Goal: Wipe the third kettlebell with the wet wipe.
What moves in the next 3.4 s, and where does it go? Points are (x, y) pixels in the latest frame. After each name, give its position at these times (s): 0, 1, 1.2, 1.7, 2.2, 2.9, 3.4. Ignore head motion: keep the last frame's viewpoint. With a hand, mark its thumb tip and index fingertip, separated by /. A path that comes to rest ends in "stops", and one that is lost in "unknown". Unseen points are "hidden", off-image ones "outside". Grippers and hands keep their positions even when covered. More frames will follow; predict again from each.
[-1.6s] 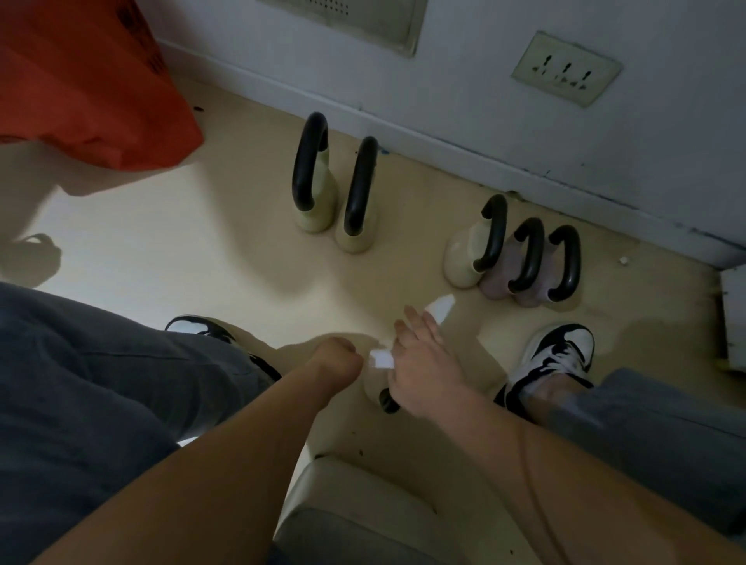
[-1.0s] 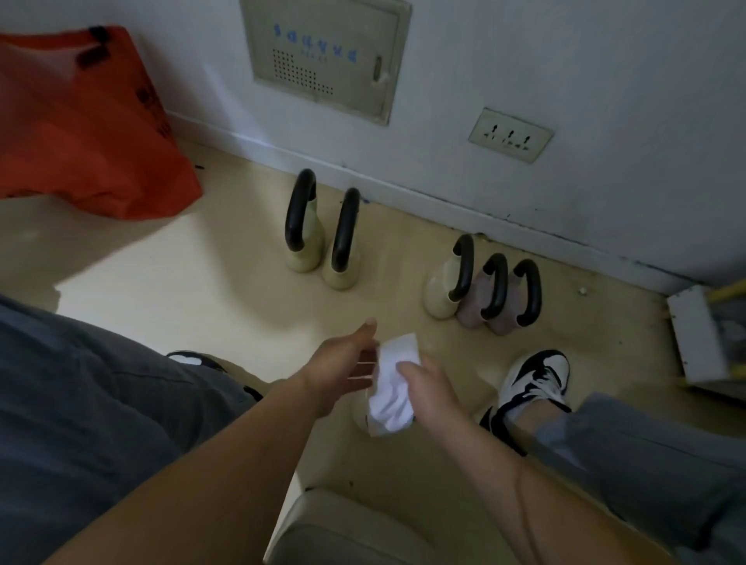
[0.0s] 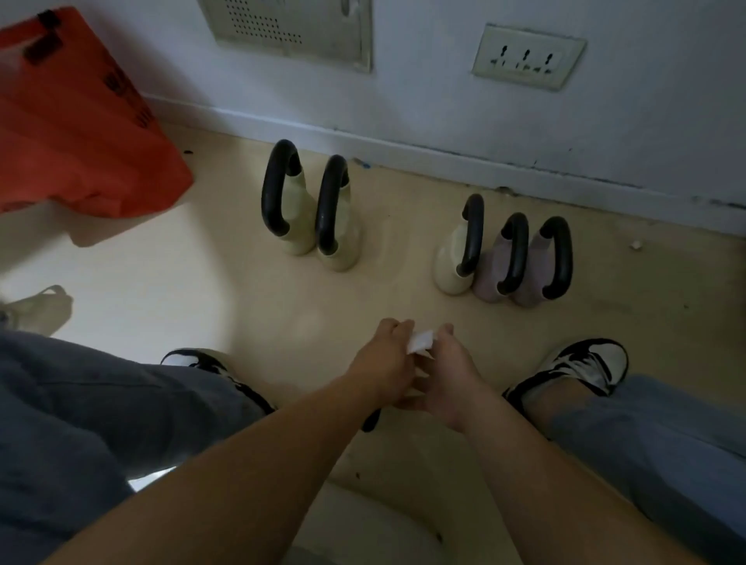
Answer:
white wet wipe: (421, 341) (313, 413) (324, 394) (348, 392) (363, 379) (394, 341) hidden
cream kettlebell with black handle: (372, 417) (372, 417) (372, 417) (372, 417) (382, 388) (384, 377) (384, 377)
left hand: (409, 352)/(415, 326) (345, 464)/(321, 468) (329, 388)/(331, 411) (334, 330)/(339, 354) (373, 371)/(391, 400) (395, 422)/(385, 402) (331, 473)/(316, 471)
right hand: (441, 325)/(400, 340) (415, 348)/(403, 373) (409, 352)/(407, 380) (421, 352)/(389, 391) (409, 345)/(380, 383) (447, 358)/(423, 385) (415, 350)/(395, 381)

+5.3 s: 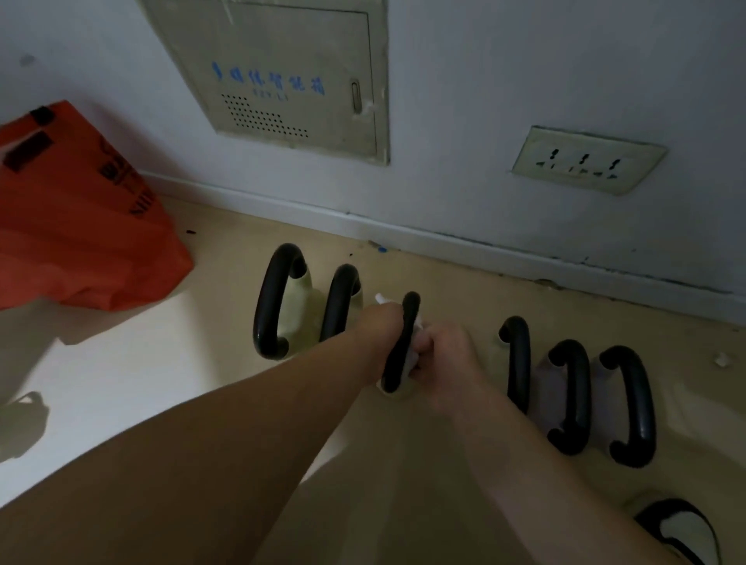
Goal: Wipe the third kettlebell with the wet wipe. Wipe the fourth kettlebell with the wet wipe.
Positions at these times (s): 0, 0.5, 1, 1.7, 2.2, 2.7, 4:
white wet wipe: hidden (415, 319) (383, 310) (376, 302) (385, 355) (377, 458) (407, 532)
cream kettlebell with black handle: (400, 347) (406, 373) (402, 348) (404, 346) (399, 339) stops
cream kettlebell with black handle: (511, 361) (511, 361) (511, 361) (511, 361) (497, 367) (457, 412) (447, 498)
right hand: (407, 350)/(393, 336) (522, 359)/(537, 342) (416, 312)/(405, 320) (426, 310)/(420, 325) (509, 367)/(508, 380) (449, 451)/(459, 451) (467, 532)/(481, 491)

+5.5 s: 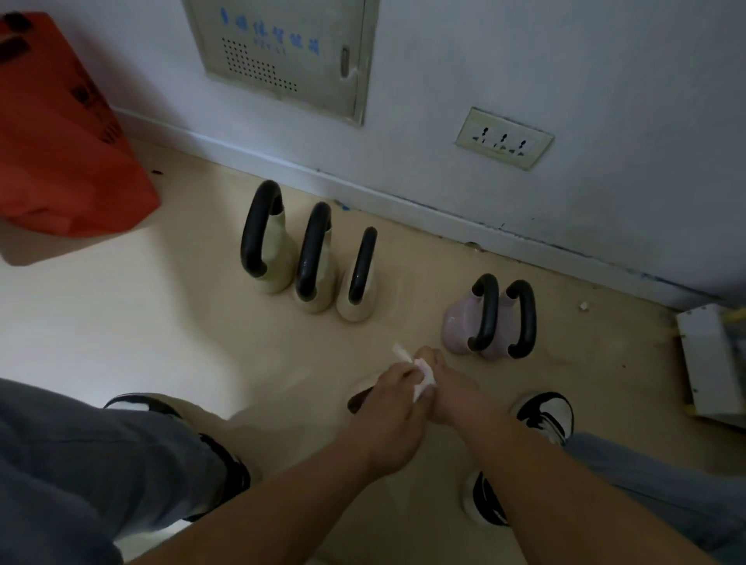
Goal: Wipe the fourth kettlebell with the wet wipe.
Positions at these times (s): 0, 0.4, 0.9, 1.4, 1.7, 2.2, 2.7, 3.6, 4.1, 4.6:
white wet wipe: (421, 374) (408, 378) (393, 376) (416, 380) (447, 410) (439, 402) (433, 457) (420, 390) (433, 379) (431, 379)
cream kettlebell with black handle: (371, 403) (391, 402) (416, 400) (426, 408) (382, 381) (428, 416) (400, 396) (419, 379) (423, 374) (422, 372)
left hand: (424, 384)/(426, 367) (402, 399)/(405, 374) (393, 377)/(390, 371) (417, 382)/(408, 376) (439, 412)/(436, 403) (428, 406)/(422, 392) (462, 543)/(450, 523) (432, 391)/(422, 367) (436, 375)/(418, 356) (442, 376)/(442, 370)
right hand: (404, 389)/(415, 370) (412, 403)/(420, 373) (427, 410)/(430, 398) (451, 418)/(434, 411) (473, 393)/(437, 409) (472, 394)/(428, 415) (476, 389)/(434, 417) (431, 371)/(402, 411) (429, 377)/(405, 402) (433, 367)/(412, 364)

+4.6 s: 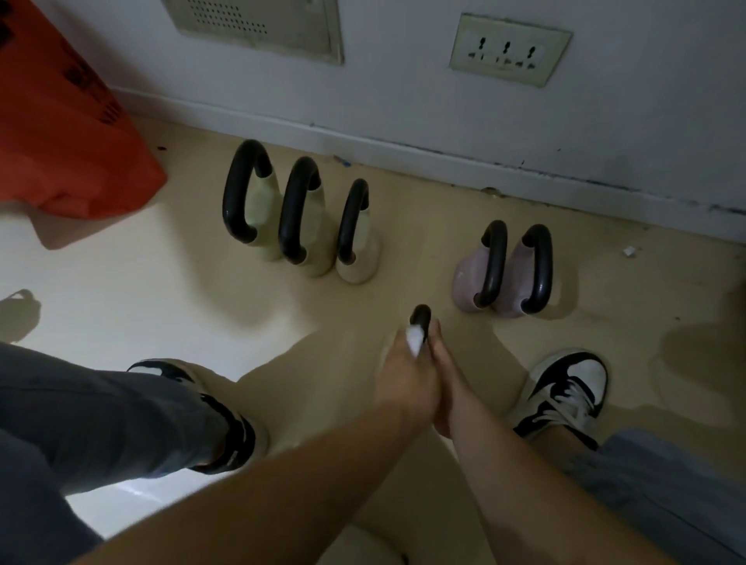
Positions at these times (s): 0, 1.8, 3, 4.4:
white wet wipe: (415, 339) (419, 310) (351, 356) (402, 395)
cream kettlebell with black handle: (415, 332) hidden (398, 358) (395, 352)
left hand: (425, 335)/(429, 329) (427, 306)/(424, 302) (340, 323)/(350, 339) (388, 474)/(384, 467)
right hand: (425, 327)/(406, 325) (414, 321)/(398, 343) (397, 315)/(393, 346) (431, 332)/(407, 357)

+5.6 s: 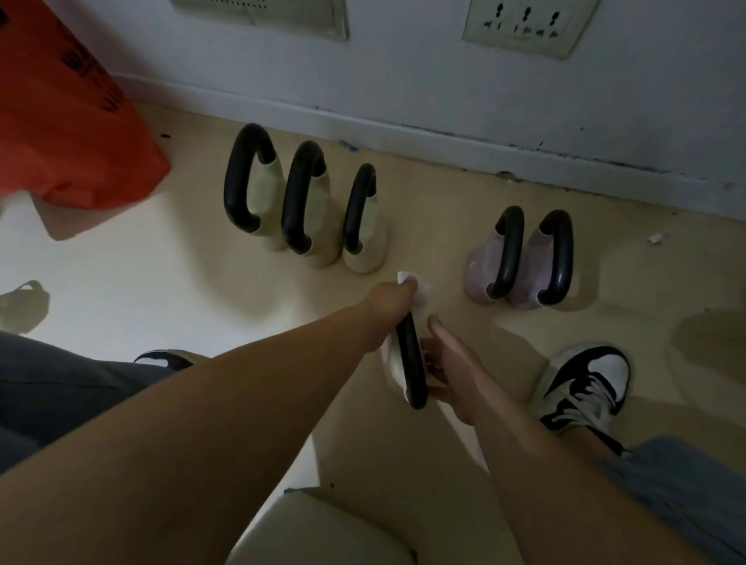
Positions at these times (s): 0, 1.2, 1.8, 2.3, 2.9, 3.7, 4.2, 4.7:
white wet wipe: (414, 288) (440, 412) (383, 279) (401, 307) (397, 438) (394, 432) (374, 379) (416, 328)
left hand: (410, 277)/(419, 297) (457, 435)/(460, 409) (385, 277)/(394, 288) (434, 394)/(429, 387) (394, 429)/(386, 430) (379, 404)/(402, 418) (353, 351)/(359, 355) (404, 317)/(410, 323)
right hand: (426, 316)/(407, 346) (453, 339)/(429, 368) (441, 334)/(416, 357) (461, 327)/(423, 354) (468, 344)/(439, 371) (461, 340)/(431, 366) (458, 339)/(432, 360) (432, 304)/(408, 331)

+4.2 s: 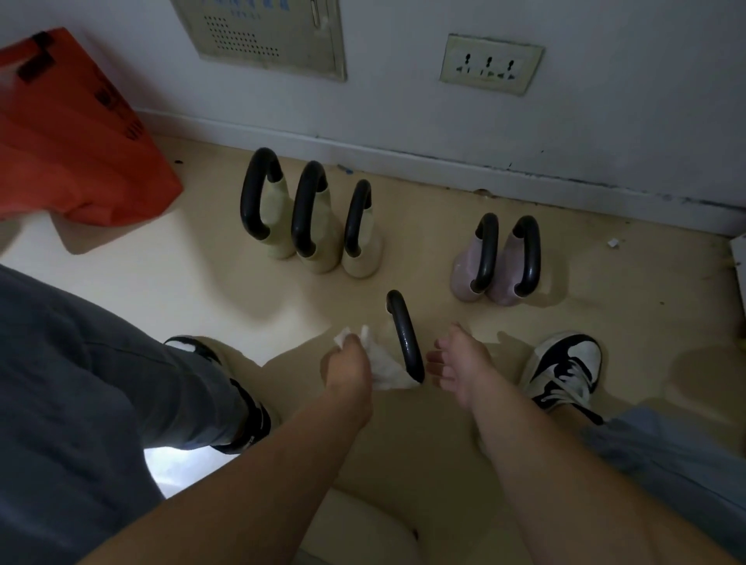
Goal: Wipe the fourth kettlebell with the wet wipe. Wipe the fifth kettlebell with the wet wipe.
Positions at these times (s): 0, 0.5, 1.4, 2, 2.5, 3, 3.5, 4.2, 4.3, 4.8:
white wet wipe: (375, 359) (411, 314) (396, 213) (391, 188) (448, 231) (401, 246) (302, 294) (342, 330) (388, 345) (343, 341)
cream kettlebell with black handle: (401, 340) (406, 341) (403, 263) (400, 249) (405, 243) stops
purple kettlebell with black handle: (474, 261) (474, 261) (474, 261) (474, 261) (479, 260) (428, 345) (371, 360) (385, 364) stops
left hand: (357, 333)/(361, 340) (400, 304)/(405, 313) (405, 222)/(419, 229) (398, 191)/(397, 202) (443, 208)/(431, 211) (396, 240)/(392, 233) (296, 291)/(307, 298) (349, 318)/(346, 336) (388, 337)/(385, 338) (346, 332)/(351, 347)
right hand: (448, 323)/(425, 344) (424, 294)/(403, 319) (415, 242)/(409, 232) (415, 215)/(411, 214) (484, 226)/(480, 249) (412, 319)/(417, 333) (357, 356)/(369, 353) (386, 374)/(387, 368) (387, 373)/(393, 375) (387, 364)/(392, 361)

